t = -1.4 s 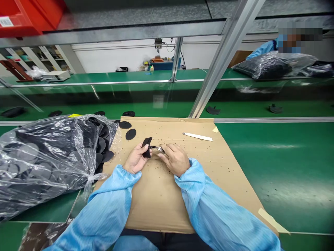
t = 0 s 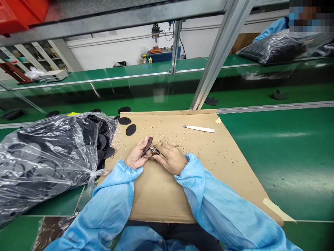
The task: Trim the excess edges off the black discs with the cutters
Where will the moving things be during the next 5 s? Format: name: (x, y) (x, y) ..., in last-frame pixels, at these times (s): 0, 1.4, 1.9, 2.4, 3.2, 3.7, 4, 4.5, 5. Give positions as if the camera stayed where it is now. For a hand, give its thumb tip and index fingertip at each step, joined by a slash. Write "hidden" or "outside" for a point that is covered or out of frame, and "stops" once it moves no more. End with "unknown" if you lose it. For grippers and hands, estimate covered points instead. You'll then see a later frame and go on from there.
cream-handled cutters: (155, 150) hidden hidden (176, 142) stops
stack of black discs: (148, 146) (143, 135) (144, 135) (145, 134) (150, 140) (155, 146) stops
left hand: (150, 137)/(152, 136) (143, 137)/(148, 138) unknown

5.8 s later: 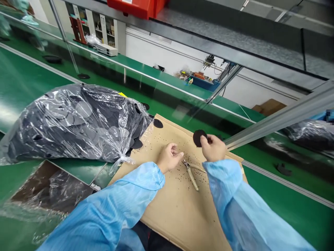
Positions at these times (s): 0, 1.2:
stack of black discs: (200, 138) (177, 122)
left hand: (184, 154)/(178, 147) (179, 157)/(180, 158)
right hand: (201, 136)/(201, 139) (168, 140)/(164, 131)

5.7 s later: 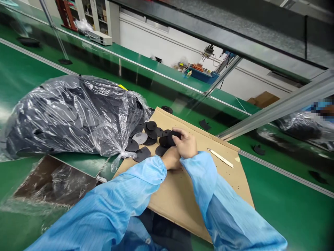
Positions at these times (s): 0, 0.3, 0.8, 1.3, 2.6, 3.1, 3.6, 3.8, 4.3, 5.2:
cream-handled cutters: hidden hidden (206, 159) hidden hidden (209, 153) (202, 157) (200, 157) (197, 159) (201, 167)
stack of black discs: (170, 139) (191, 145) (185, 145) (184, 148) (183, 150) (181, 148) (182, 149) (182, 150) (182, 150) (191, 148)
right hand: (173, 136)/(171, 130) (191, 143)/(195, 140) (186, 149)/(189, 140) (196, 148)/(201, 138) (194, 152)/(202, 140) (205, 156)/(204, 149) (197, 161)/(198, 152) (196, 162)/(196, 153) (193, 162)/(193, 155) (194, 170)/(191, 159)

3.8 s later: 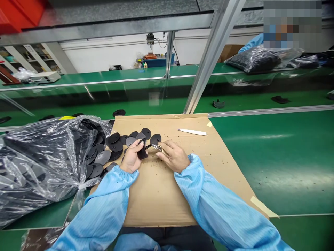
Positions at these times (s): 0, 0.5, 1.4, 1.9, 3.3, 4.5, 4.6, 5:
cream-handled cutters: (158, 147) (158, 150) (154, 159) (154, 153) (156, 151) (174, 140) stops
stack of black discs: (141, 149) (142, 149) (148, 143) (138, 148) (144, 149) (151, 149) stops
left hand: (145, 142)/(145, 140) (145, 143)/(144, 141) (147, 144)/(143, 138) (142, 143)/(142, 139) (145, 143)/(145, 141) (152, 148)/(150, 142) (154, 150)/(151, 143) (152, 147)/(150, 143)
right hand: (157, 153)/(157, 144) (158, 154)/(156, 147) (151, 165)/(147, 154) (151, 158)/(150, 149) (154, 152)/(155, 146) (159, 151)/(160, 149) (159, 148)/(160, 149) (156, 149)/(159, 149)

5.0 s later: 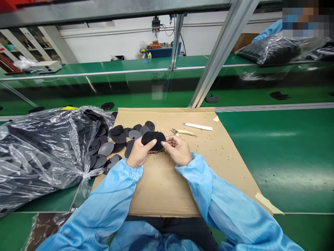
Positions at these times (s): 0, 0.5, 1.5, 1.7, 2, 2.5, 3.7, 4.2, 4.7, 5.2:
stack of black discs: (153, 141) (154, 143) (155, 142) (156, 142) (156, 143) (152, 143) (146, 135) (157, 140) (171, 122) (143, 103)
left hand: (157, 140)/(155, 136) (158, 143)/(157, 139) (156, 140)/(157, 139) (156, 141)/(158, 143) (156, 142)/(159, 143) (157, 146)/(147, 140) (147, 135)/(145, 136) (159, 143)/(155, 134) (160, 142)/(156, 134) (160, 144)/(160, 139)
right hand: (161, 142)/(164, 142) (159, 144)/(162, 147) (160, 149)/(157, 142) (161, 146)/(156, 143) (161, 147)/(155, 144) (162, 142)/(160, 148) (176, 132)/(176, 129) (163, 141)/(163, 138) (168, 122)/(170, 121) (144, 115)/(144, 110)

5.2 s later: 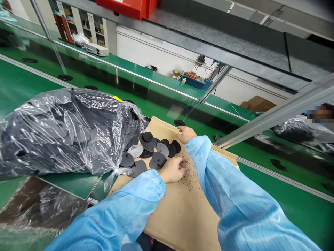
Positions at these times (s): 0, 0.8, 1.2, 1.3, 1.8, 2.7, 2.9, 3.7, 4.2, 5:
cream-handled cutters: (205, 169) (205, 169) (205, 169) (205, 169) (205, 169) (205, 169) (205, 169) (205, 169) (207, 167) (211, 164)
black oval disc: (176, 146) (175, 148) (190, 153) (189, 156) (182, 170) (184, 171) (184, 172) (185, 174) (185, 178) (185, 178)
bunch of curved black discs: (218, 138) (218, 138) (218, 138) (218, 138) (218, 138) hidden hidden hidden (197, 152) (184, 159)
left hand: (187, 170)/(187, 165) (182, 171)/(184, 170) (187, 160)/(182, 160) (186, 157)/(184, 161) (191, 164)/(183, 165) (189, 171)/(187, 167) (189, 172)/(187, 166) (191, 174)/(189, 165) (192, 168)/(189, 158) (183, 158)/(182, 155)
right hand: (176, 134)/(176, 129) (176, 153)/(177, 148) (192, 155)/(188, 155) (190, 159)/(187, 158) (187, 165)/(184, 163) unknown

